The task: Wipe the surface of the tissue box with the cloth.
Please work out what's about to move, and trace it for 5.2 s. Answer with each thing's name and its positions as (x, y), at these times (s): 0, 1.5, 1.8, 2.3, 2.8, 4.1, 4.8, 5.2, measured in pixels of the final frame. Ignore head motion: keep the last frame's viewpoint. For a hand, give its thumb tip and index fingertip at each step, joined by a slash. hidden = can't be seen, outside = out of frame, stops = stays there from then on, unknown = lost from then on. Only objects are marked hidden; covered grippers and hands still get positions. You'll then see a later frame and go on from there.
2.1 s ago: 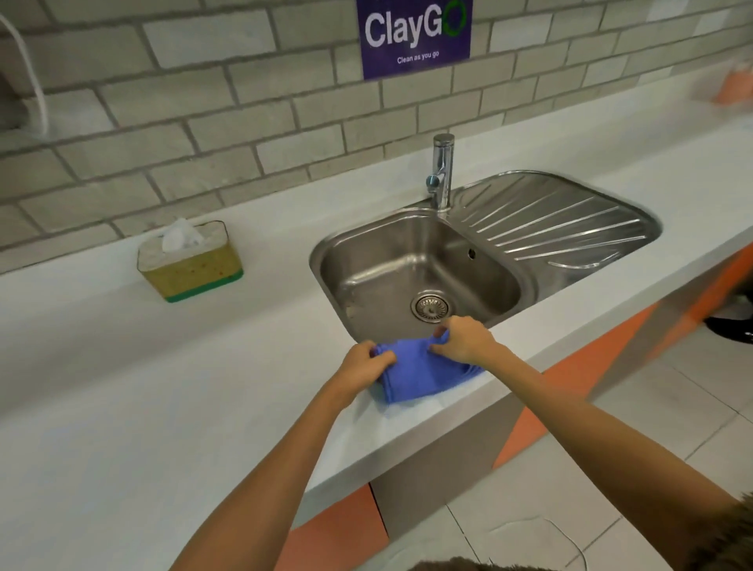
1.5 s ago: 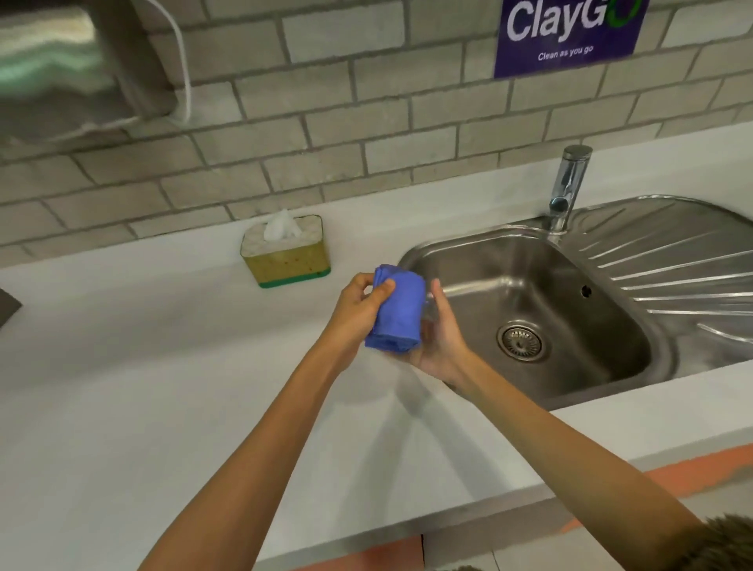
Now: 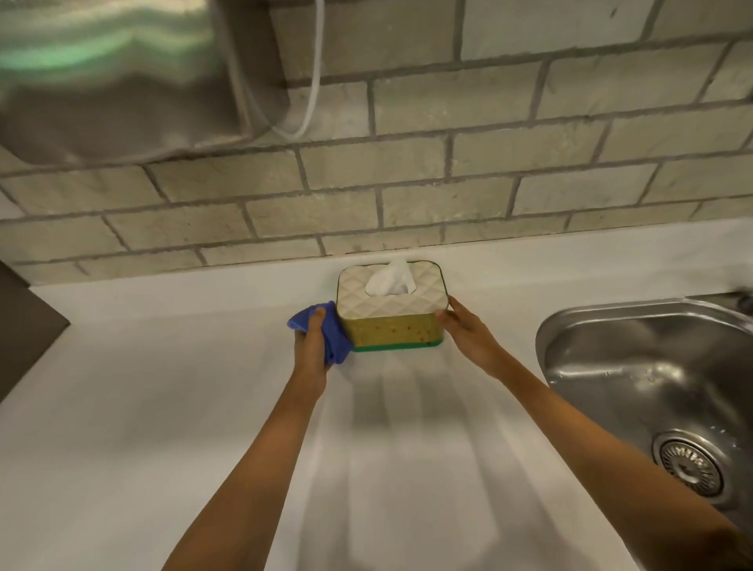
blue cloth: (326, 330) (307, 378) (308, 378) (351, 398) (345, 410) (378, 403) (404, 433) (372, 414)
yellow-green tissue box: (393, 306) (396, 415) (398, 407) (405, 401) (398, 396) (389, 389) (388, 382) (392, 380)
left hand: (322, 309)/(325, 310) (337, 360)/(311, 373) (318, 371)/(318, 383) (376, 406)/(356, 378) (364, 417)/(348, 368) (402, 399)/(380, 363) (443, 438)/(414, 385) (397, 413)/(365, 374)
right hand: (438, 307)/(439, 292) (453, 385)/(464, 368) (440, 378)/(454, 357) (438, 373)/(449, 351) (438, 370)/(453, 347) (430, 371)/(459, 344) (428, 372)/(468, 342) (428, 366)/(472, 340)

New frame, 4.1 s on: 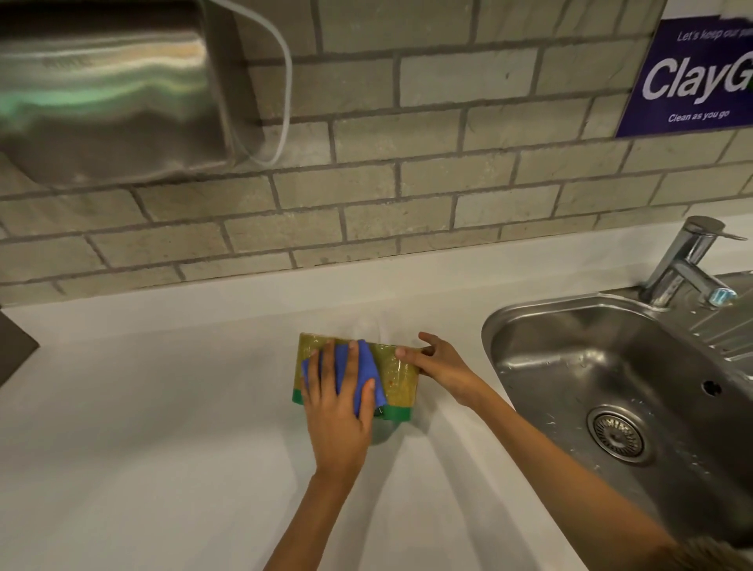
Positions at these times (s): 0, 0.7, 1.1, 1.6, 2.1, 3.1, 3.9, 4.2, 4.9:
blue cloth: (346, 374) (368, 395) (342, 384) (315, 359) (339, 391) (284, 404) (293, 409) (294, 400) (299, 367)
yellow-green tissue box: (356, 374) (356, 368) (359, 365) (364, 365) (346, 363) (341, 371) (357, 378) (367, 386) (375, 385)
left hand: (365, 368)/(347, 347) (399, 397)/(375, 360) (362, 381)/(335, 356) (330, 350)/(300, 336) (340, 387)/(308, 365) (307, 386)/(283, 387) (321, 391)/(296, 376) (316, 375)/(303, 376) (312, 349)/(303, 348)
right hand: (390, 352)/(416, 335) (388, 352)/(423, 332) (388, 347)/(426, 330) (382, 359)/(425, 324) (359, 356)/(399, 315) (307, 470)/(315, 422) (387, 390)/(398, 354) (397, 379)/(413, 360) (405, 350)/(420, 347)

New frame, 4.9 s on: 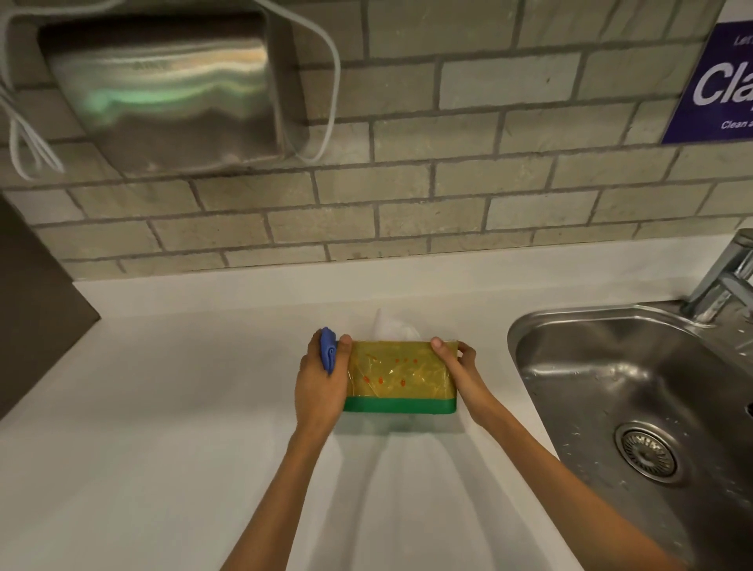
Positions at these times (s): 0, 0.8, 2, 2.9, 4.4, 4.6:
blue cloth: (328, 351) (369, 364) (359, 351) (395, 380) (353, 393) (352, 395)
yellow-green tissue box: (399, 374) (399, 367) (393, 363) (383, 354) stops
left hand: (342, 334)/(332, 334) (395, 368)/(386, 336) (382, 353)/(365, 324) (429, 388)/(404, 356) (347, 369)/(343, 375) (335, 377)/(345, 380)
right hand: (429, 343)/(445, 343) (428, 332)/(423, 344) (424, 332)/(430, 351) (425, 334)/(438, 360) (409, 372)/(418, 363) (405, 383)/(413, 369)

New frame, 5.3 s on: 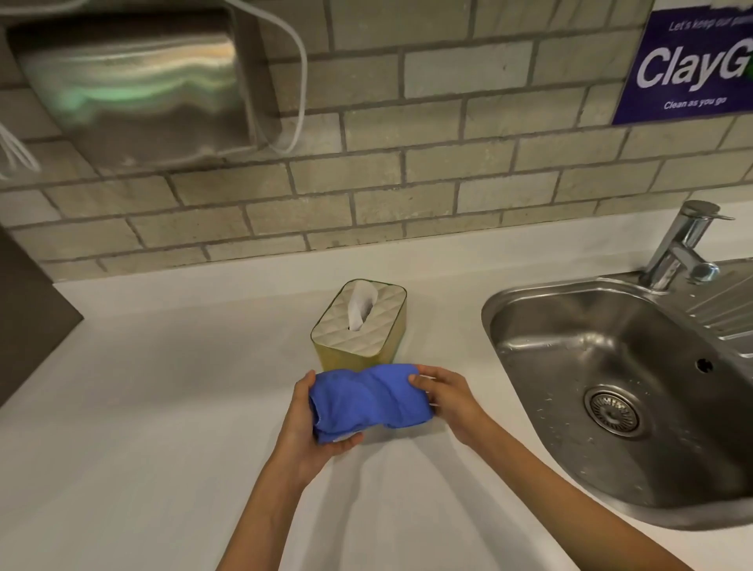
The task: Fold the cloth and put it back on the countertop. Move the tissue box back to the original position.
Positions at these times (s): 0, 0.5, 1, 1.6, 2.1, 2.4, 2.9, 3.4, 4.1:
blue cloth: (369, 400) (461, 413) (601, 521) (617, 538) (616, 550) (616, 550) (616, 550) hidden hidden
yellow-green tissue box: (360, 328) (360, 328) (360, 328) (360, 328) (360, 328) (360, 328) (361, 331) (363, 312) (363, 288)
left hand: (318, 371)/(351, 378) (417, 425)/(421, 408) (582, 540)/(568, 512) outside/(565, 509) (577, 495)/(535, 456) (496, 416)/(459, 398) (366, 355)/(351, 355) (329, 308)/(329, 318) (322, 264)/(321, 278)
right hand: (408, 379)/(407, 371) (525, 387)/(525, 363) (710, 515)/(697, 478) outside/(741, 515) (675, 463)/(663, 443) (553, 390)/(545, 376) (424, 317)/(428, 318) (398, 284)/(409, 285) (392, 278)/(404, 276)

